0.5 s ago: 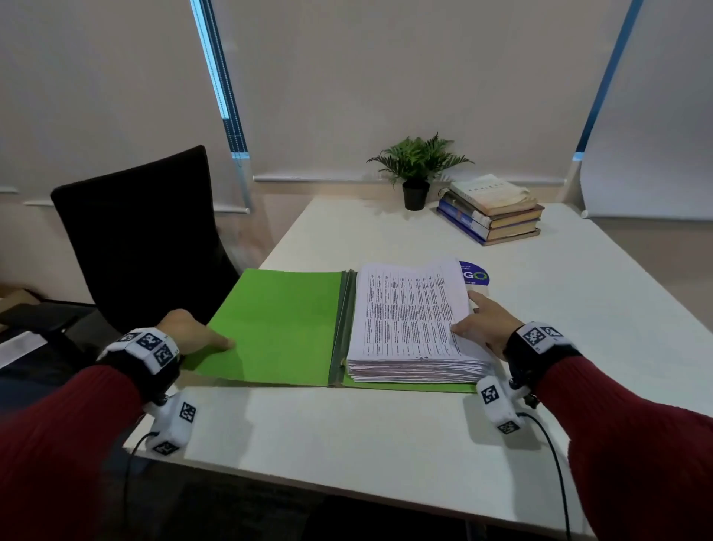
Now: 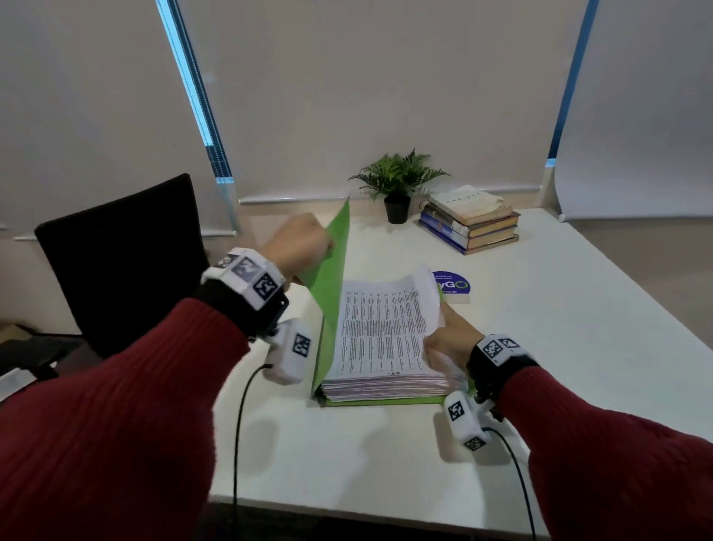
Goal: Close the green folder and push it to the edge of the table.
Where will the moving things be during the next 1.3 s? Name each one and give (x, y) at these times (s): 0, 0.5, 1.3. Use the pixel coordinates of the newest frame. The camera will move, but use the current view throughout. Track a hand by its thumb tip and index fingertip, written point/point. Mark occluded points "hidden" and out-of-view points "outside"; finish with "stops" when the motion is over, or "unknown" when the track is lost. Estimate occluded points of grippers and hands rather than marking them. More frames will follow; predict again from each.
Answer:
green folder with papers: (373, 332) (389, 329) (381, 331)
left hand: (329, 246)/(329, 246) (426, 340)/(422, 341) (416, 394)/(397, 348)
right hand: (424, 349)/(420, 302) (430, 327)/(428, 324) (425, 376)/(439, 344)

